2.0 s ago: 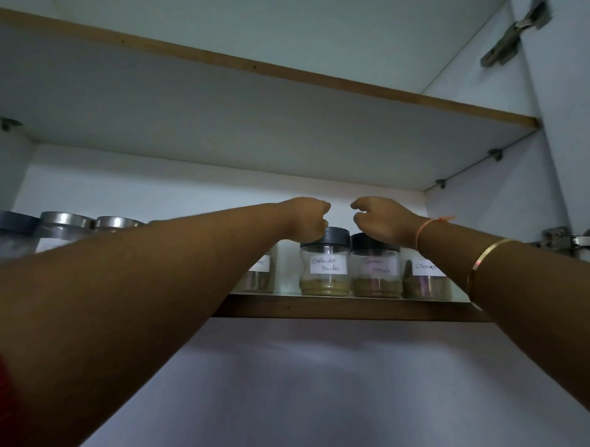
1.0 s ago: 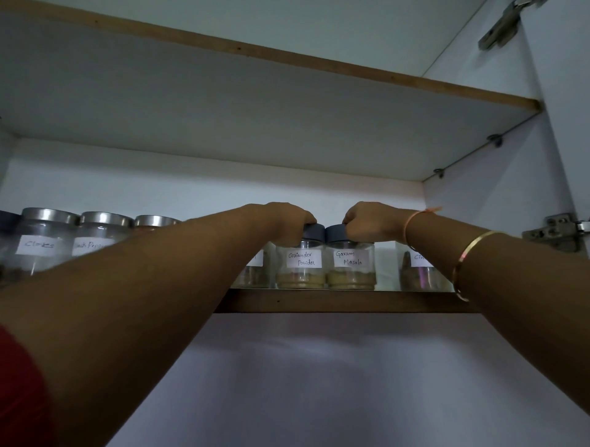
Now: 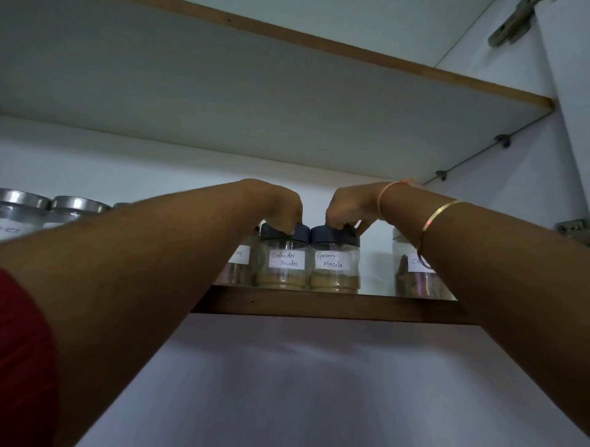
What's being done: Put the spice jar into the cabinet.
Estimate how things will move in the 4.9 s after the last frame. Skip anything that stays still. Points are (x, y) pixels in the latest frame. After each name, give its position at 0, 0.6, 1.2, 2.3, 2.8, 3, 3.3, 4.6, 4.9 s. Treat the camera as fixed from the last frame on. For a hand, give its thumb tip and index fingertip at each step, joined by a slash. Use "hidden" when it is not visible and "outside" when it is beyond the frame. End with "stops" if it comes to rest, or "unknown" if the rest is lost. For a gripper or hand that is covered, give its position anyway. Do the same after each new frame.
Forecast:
steel-lidded cinnamon jar: (417, 266) (417, 266) (417, 266) (409, 262) (385, 262) (376, 261) (371, 261) (374, 264) (380, 264)
left hand: (295, 224)/(296, 220) (287, 230)/(288, 235) (365, 260)/(351, 237) (438, 310)/(407, 305) (438, 306)/(402, 301) (436, 304)/(401, 300) (436, 305)/(401, 299) (442, 316)/(411, 311) (439, 340)/(418, 271)
right hand: (340, 222)/(337, 226) (339, 238)/(339, 240) (350, 231)/(360, 207) (404, 236)/(411, 245) unknown

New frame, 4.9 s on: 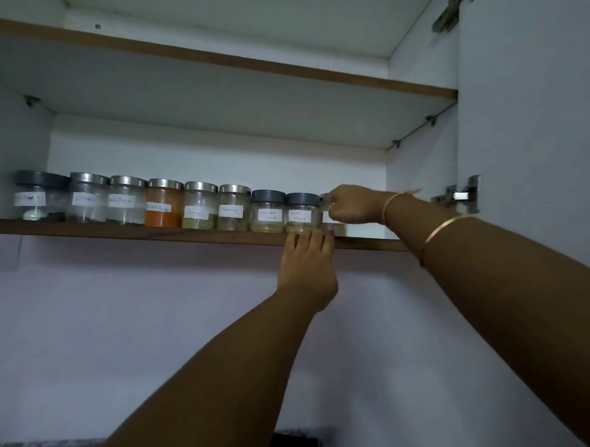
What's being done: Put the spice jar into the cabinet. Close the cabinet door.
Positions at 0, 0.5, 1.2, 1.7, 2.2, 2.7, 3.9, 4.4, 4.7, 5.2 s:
brown wooden cabinet door with white inside and small white mark: (527, 120) (527, 120) (527, 120) (527, 120) outside outside outside (340, 46) (341, 87) (322, 116)
left hand: (330, 256)/(328, 221) (351, 322)/(344, 267) unknown
right hand: (334, 212)/(332, 214) (361, 248)/(359, 245) unknown

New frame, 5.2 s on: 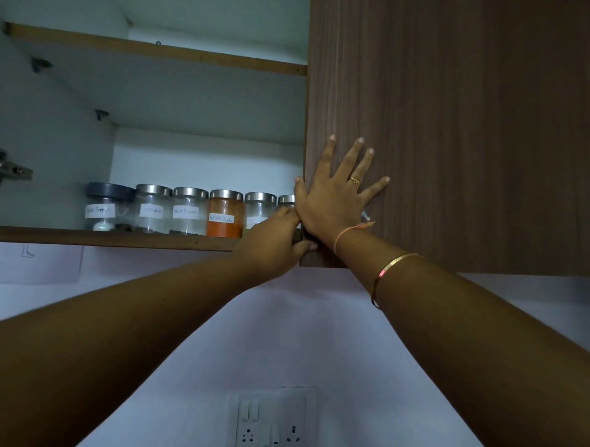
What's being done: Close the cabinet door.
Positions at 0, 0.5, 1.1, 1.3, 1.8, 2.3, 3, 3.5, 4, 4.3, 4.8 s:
brown wooden cabinet door with white inside and small white mark: (433, 124) (432, 129) (446, 104) stops
left hand: (318, 243)/(312, 215) (318, 246)/(311, 219) (260, 228)/(248, 149) (195, 210)/(180, 117) outside unknown
right hand: (299, 176)/(336, 133) (296, 177)/(334, 135) (261, 136)/(303, 97) (194, 107)/(250, 75) outside unknown

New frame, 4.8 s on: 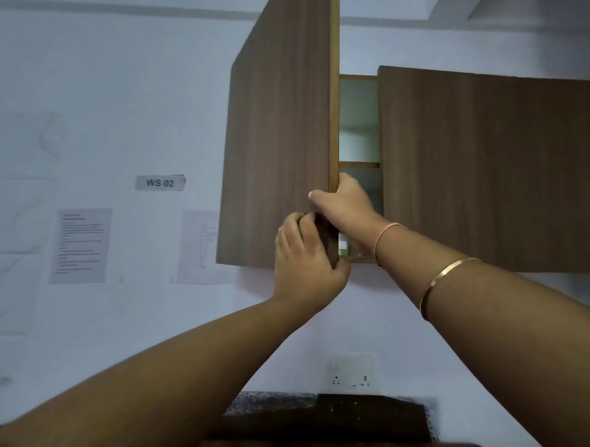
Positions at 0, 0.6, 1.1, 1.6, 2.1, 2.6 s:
brown wooden cabinet door with white inside: (279, 143) (327, 170) (322, 182) (312, 191) stops
left hand: (342, 254)/(313, 218) (400, 256)/(379, 222) (385, 257)/(370, 234) (377, 258)/(364, 236) (378, 259)/(364, 236) (380, 239)/(370, 221)
right hand: (313, 193)/(313, 187) (375, 214)/(374, 211) (383, 236)/(386, 207) (376, 247)/(380, 224) (373, 247)/(378, 224) (386, 230)/(390, 214)

